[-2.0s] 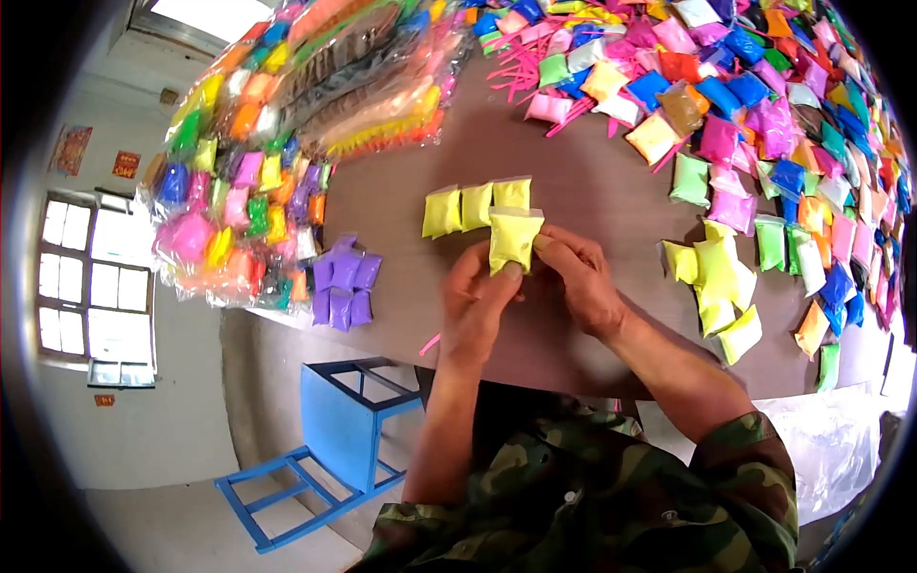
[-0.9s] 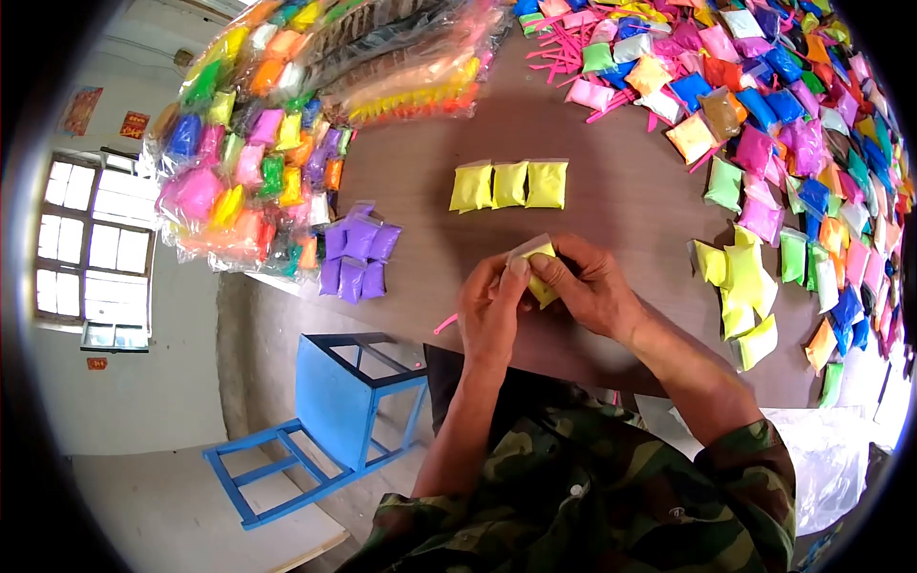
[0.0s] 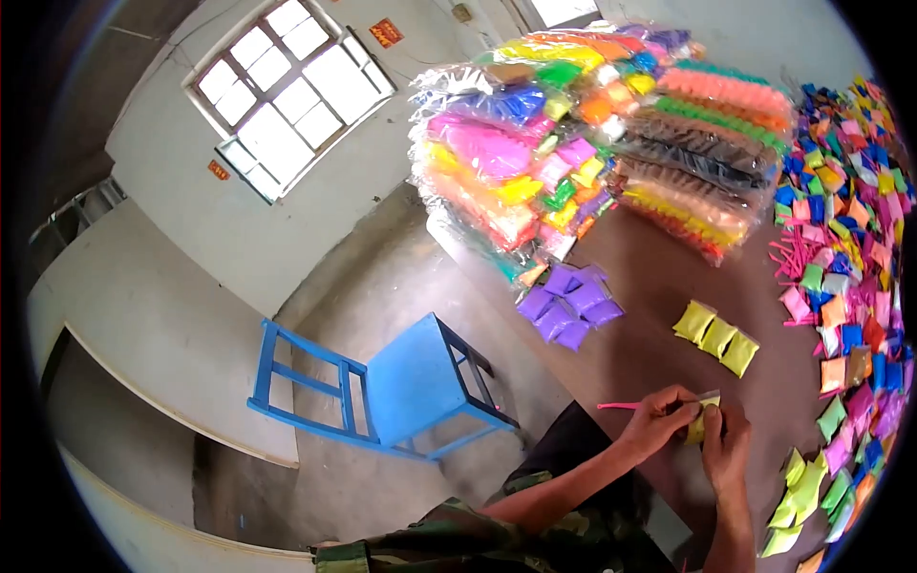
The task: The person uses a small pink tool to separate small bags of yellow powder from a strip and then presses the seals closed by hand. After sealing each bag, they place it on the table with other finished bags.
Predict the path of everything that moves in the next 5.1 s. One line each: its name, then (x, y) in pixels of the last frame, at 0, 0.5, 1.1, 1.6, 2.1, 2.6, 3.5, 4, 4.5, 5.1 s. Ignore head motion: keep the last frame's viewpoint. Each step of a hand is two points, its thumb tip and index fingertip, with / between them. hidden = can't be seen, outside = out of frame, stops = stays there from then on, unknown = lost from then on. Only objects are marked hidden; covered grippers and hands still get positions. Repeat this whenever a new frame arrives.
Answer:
small yellow bag: (702, 420) (698, 416) (693, 426) (693, 421) (693, 428) (701, 414) (710, 400) (714, 403) stops
left hand: (695, 408)/(698, 407) (692, 400)/(696, 402) (694, 405)/(696, 414) (693, 401)/(697, 405) (694, 403)/(696, 412) (697, 404)/(698, 413) (706, 415)/(707, 410) (709, 427)/(706, 425) (710, 433)/(707, 429) (702, 416)/(701, 417)
right hand: (717, 406)/(713, 418) (708, 411)/(709, 425) (705, 420)/(707, 434) (702, 422)/(705, 433) (696, 426)/(701, 431) (711, 415)/(707, 426) (721, 406)/(717, 406) stops

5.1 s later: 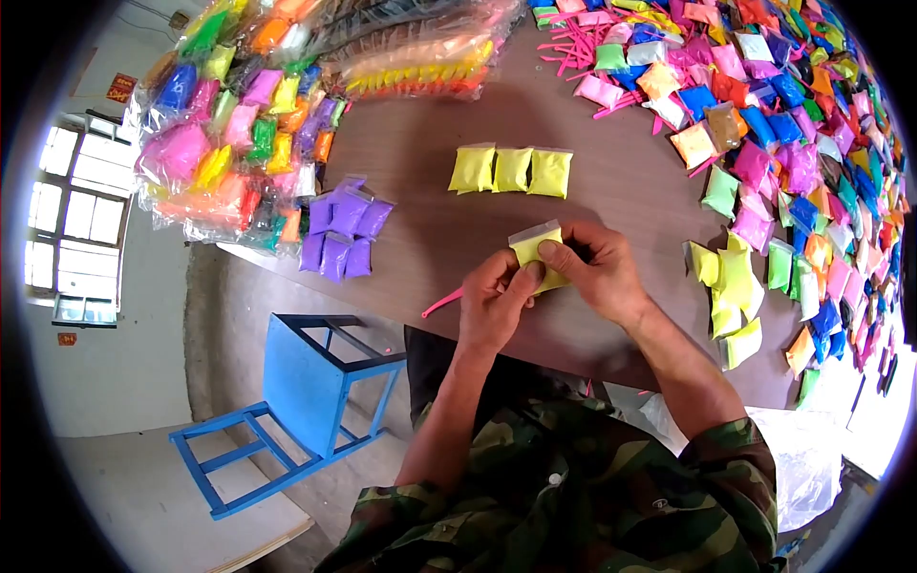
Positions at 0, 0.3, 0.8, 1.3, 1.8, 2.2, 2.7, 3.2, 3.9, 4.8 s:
small yellow bag: (539, 255) (542, 264) (544, 269) (542, 258) (529, 237) (527, 238) (523, 245) (535, 257) (531, 267) (527, 292)
small pink plastic knife: (443, 301) (443, 301) (443, 301) (443, 301) (443, 301) (443, 301) (443, 301) (443, 301) (462, 289) (494, 286)
left hand: (535, 268)/(538, 266) (528, 261)/(531, 266) (519, 256)/(529, 256) (541, 267)/(541, 264) (541, 265)/(541, 263) (537, 264)/(538, 257) (523, 255)/(526, 248) (525, 257)/(529, 260) (455, 290)/(444, 278) (464, 309)/(455, 309)
right hand: (547, 245)/(541, 249) (547, 251)/(544, 255) (545, 255)/(540, 255) (553, 242)/(549, 236) (547, 249)/(534, 241) (547, 256)/(535, 242) (541, 253)/(529, 233) (545, 256)/(539, 250) (539, 259)/(546, 232) (535, 341)/(528, 305)

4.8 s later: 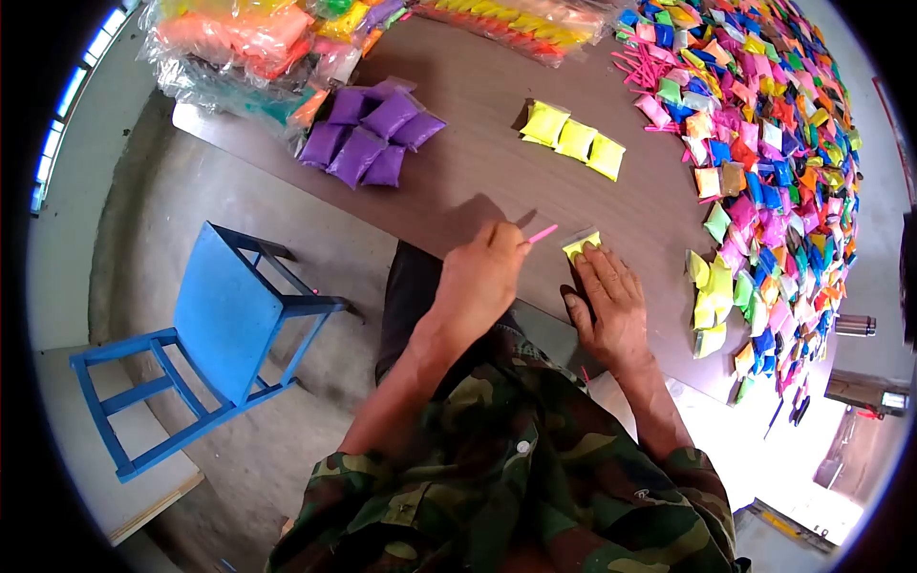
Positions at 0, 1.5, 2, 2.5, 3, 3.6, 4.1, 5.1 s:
small yellow bag: (582, 249) (611, 292) (612, 293) (615, 293) (617, 293) (609, 292) stops
small pink plastic knife: (539, 236) (607, 277) (617, 257) (631, 256) (613, 264) (609, 271) (590, 265) (589, 263)
left hand: (521, 249)/(512, 246) (584, 281)/(585, 273) (600, 257)/(591, 257) (614, 253)/(603, 250) (586, 268)/(584, 266) (585, 275)/(577, 274) (566, 275)/(562, 275) (565, 272)/(560, 271)
right hand: (574, 297)/(582, 261) (605, 313)/(616, 295) (603, 316)/(615, 297) (612, 320)/(621, 300) (619, 313)/(626, 299) (615, 311)/(626, 298) (614, 307)/(624, 290) (617, 305)/(623, 290)

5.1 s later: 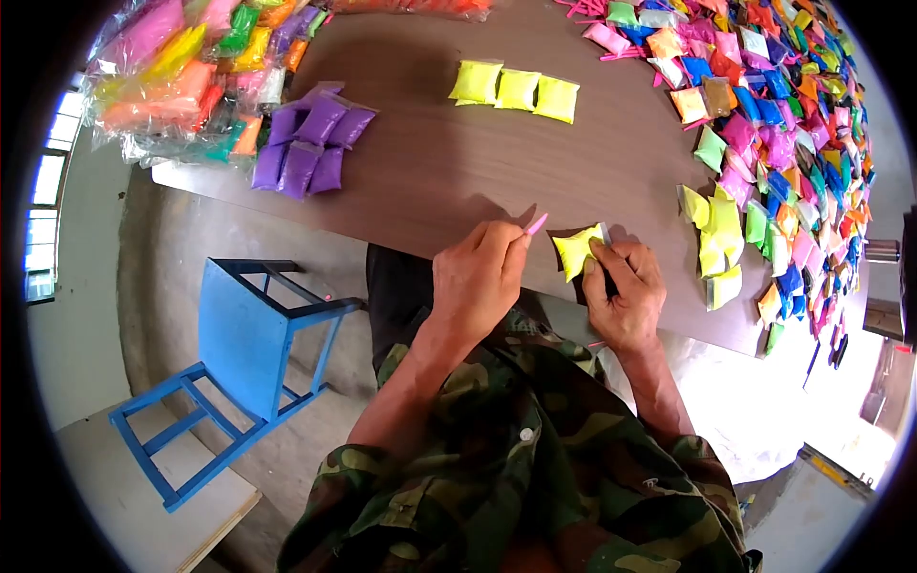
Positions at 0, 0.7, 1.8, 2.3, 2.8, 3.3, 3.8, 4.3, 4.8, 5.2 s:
small yellow bag: (577, 251) (573, 247) (554, 249) (554, 246) (554, 243) (557, 246) (558, 246) (568, 248) stops
small pink plastic knife: (534, 225) (563, 264) (502, 205) (500, 207) (501, 207) (499, 206) (500, 204) (497, 208) stops
left hand: (521, 238)/(515, 238) (552, 275)/(546, 269) (493, 219)/(484, 223) (491, 219)/(484, 224) (493, 219)/(485, 222) (492, 219)/(484, 221) (493, 218)/(486, 220) (490, 220)/(482, 223) stops
right hand: (595, 265)/(598, 246) (578, 272)/(590, 244) (529, 304)/(558, 243) (526, 312)/(555, 245) (520, 302)/(549, 242) (534, 305)/(554, 246) (536, 297)/(567, 237) (557, 296)/(584, 241) (552, 297)/(575, 240) (547, 303)/(567, 255)

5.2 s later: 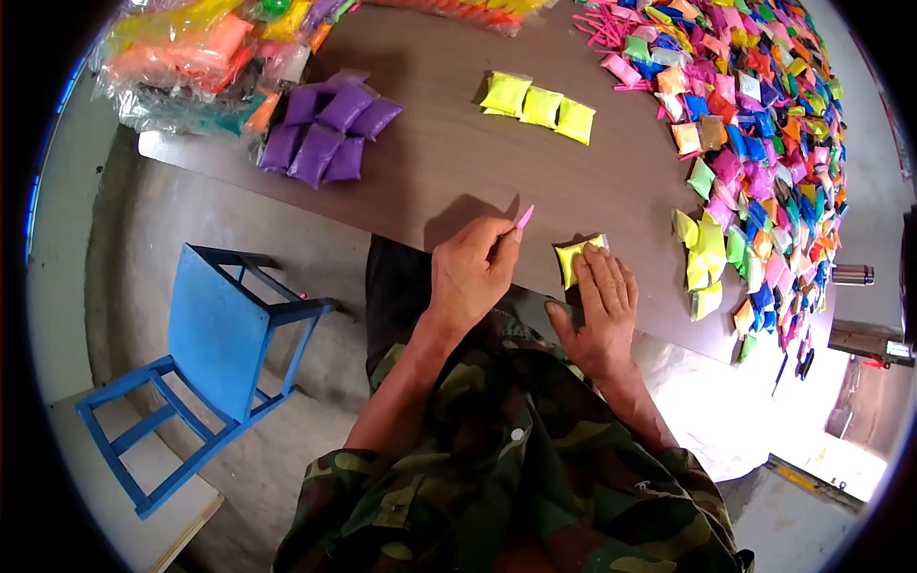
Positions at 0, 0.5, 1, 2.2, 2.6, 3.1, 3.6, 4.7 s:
small yellow bag: (577, 259) (602, 266) (576, 129) (546, 104) stops
small pink plastic knife: (524, 218) (523, 219) (524, 221) (528, 226) (525, 219) (497, 205) (470, 191) (470, 191)
small yellow bag: (685, 229) (685, 229) (685, 229) (682, 224) (682, 202) (600, 202) (652, 175) (671, 153)
left hand: (514, 230)/(508, 230) (514, 230)/(507, 231) (512, 233)/(506, 229) (519, 233)/(515, 230) (520, 229)/(516, 226) (544, 191)/(533, 173) (656, 172)/(635, 181) (681, 151)/(662, 156)
right hand: (558, 307)/(582, 263) (602, 302)/(606, 282) (589, 162)/(589, 141) (682, 242)/(695, 215) (687, 202)/(697, 185) (623, 185)/(607, 190) (679, 154)/(656, 162) (692, 148)/(672, 142)

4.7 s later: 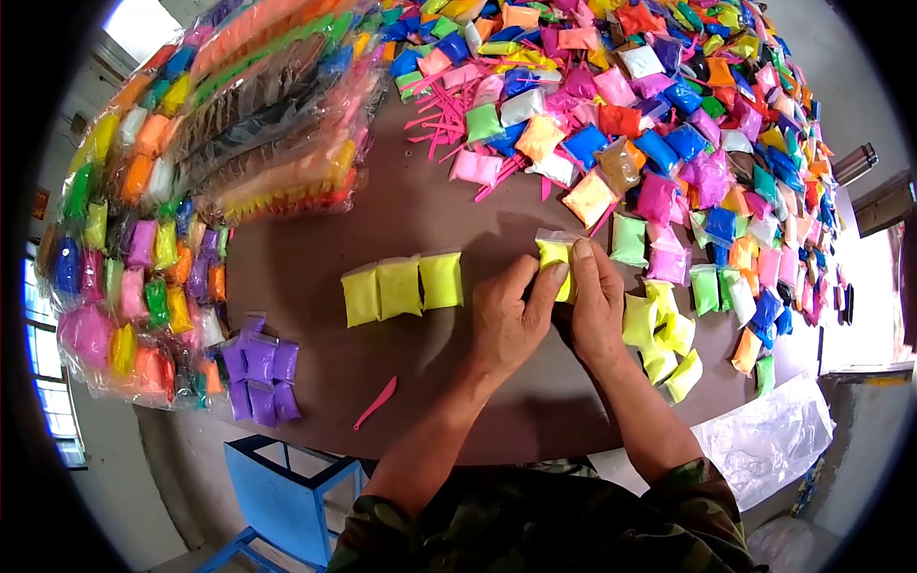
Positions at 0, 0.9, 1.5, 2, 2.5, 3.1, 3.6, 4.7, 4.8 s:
left hand: (559, 268)/(542, 281) (546, 259)/(538, 275) (539, 255)/(529, 277) (555, 266)/(541, 279) (562, 273)/(548, 281) (561, 276)/(542, 297) (543, 261)/(535, 281) stops
right hand: (578, 243)/(552, 249) (569, 252)/(545, 265) (557, 256)/(543, 263) (574, 252)/(557, 263) (582, 249)/(558, 265) (584, 244)/(554, 269) (566, 257)/(545, 266) (563, 260)/(549, 276) (564, 257)/(551, 273)

